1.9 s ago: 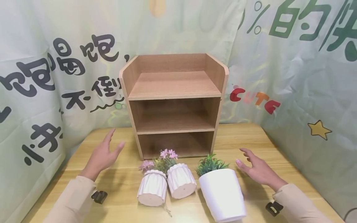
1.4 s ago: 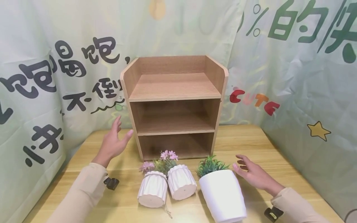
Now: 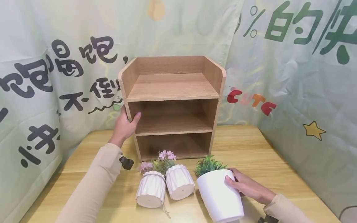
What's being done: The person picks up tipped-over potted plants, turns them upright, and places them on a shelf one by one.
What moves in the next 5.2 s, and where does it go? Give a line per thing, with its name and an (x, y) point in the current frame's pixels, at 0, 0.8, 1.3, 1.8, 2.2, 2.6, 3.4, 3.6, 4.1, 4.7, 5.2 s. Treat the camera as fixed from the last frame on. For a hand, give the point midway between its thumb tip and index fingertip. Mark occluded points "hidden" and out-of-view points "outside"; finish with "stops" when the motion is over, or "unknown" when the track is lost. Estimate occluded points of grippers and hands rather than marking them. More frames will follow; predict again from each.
large white pot with green plant and red flowers: (219, 191) (218, 189) (218, 188) (219, 185) (219, 182) (220, 178) (218, 174) (216, 172) (214, 168) (212, 160) (213, 153)
right hand: (228, 175) (227, 177) (228, 176) (229, 172) (231, 169) (233, 166) (231, 162) (229, 160) (228, 155) (228, 149) (229, 140)

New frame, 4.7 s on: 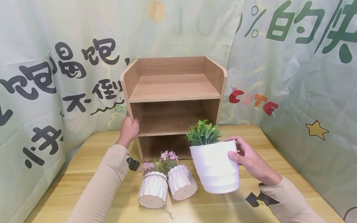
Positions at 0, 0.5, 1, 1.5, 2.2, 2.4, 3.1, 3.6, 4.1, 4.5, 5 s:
large white pot with green plant and red flowers: (214, 160) (215, 153) (215, 147) (215, 142) (215, 140) (215, 140) (215, 129) (215, 122) (214, 116) (213, 108) (212, 101)
right hand: (230, 149) (231, 140) (232, 135) (233, 130) (233, 128) (234, 127) (234, 117) (234, 110) (234, 104) (236, 98) (234, 90)

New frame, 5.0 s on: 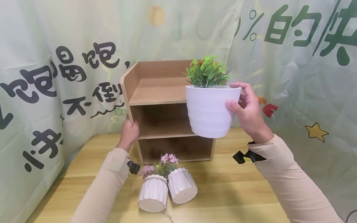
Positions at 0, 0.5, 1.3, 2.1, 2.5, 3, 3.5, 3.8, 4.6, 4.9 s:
large white pot with green plant and red flowers: (211, 103) (211, 96) (212, 80) (211, 74) (209, 74) (206, 73) (205, 73) (204, 73) stops
right hand: (232, 93) (231, 87) (231, 74) (228, 70) (224, 70) (220, 70) (217, 70) (215, 69) (208, 68) (206, 70)

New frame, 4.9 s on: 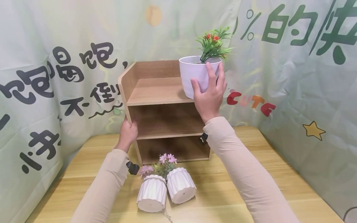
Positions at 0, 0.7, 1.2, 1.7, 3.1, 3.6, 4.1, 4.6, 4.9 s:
right hand: (203, 70) (198, 79) (199, 82) (201, 88) (193, 124) (188, 136) (185, 150) (182, 160) (181, 167)

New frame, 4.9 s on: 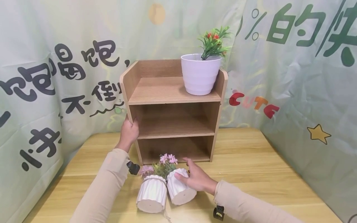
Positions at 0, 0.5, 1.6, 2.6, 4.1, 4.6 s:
small ribbed white pot with pink flowers: (180, 183) (180, 182) (180, 182) (180, 182) (180, 173) (179, 166)
right hand: (182, 168) (180, 173) (179, 179) (180, 179) (182, 170) (182, 162)

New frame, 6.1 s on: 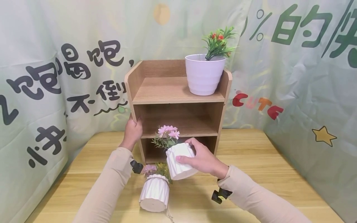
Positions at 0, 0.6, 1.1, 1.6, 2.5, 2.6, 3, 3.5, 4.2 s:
small ribbed white pot with pink flowers: (180, 157) (179, 151) (179, 144) (179, 138) (177, 127) (176, 126) (177, 123) (177, 119) (177, 110)
right hand: (183, 153) (184, 147) (184, 141) (184, 135) (183, 125) (182, 124) (182, 121) (183, 117) (183, 108)

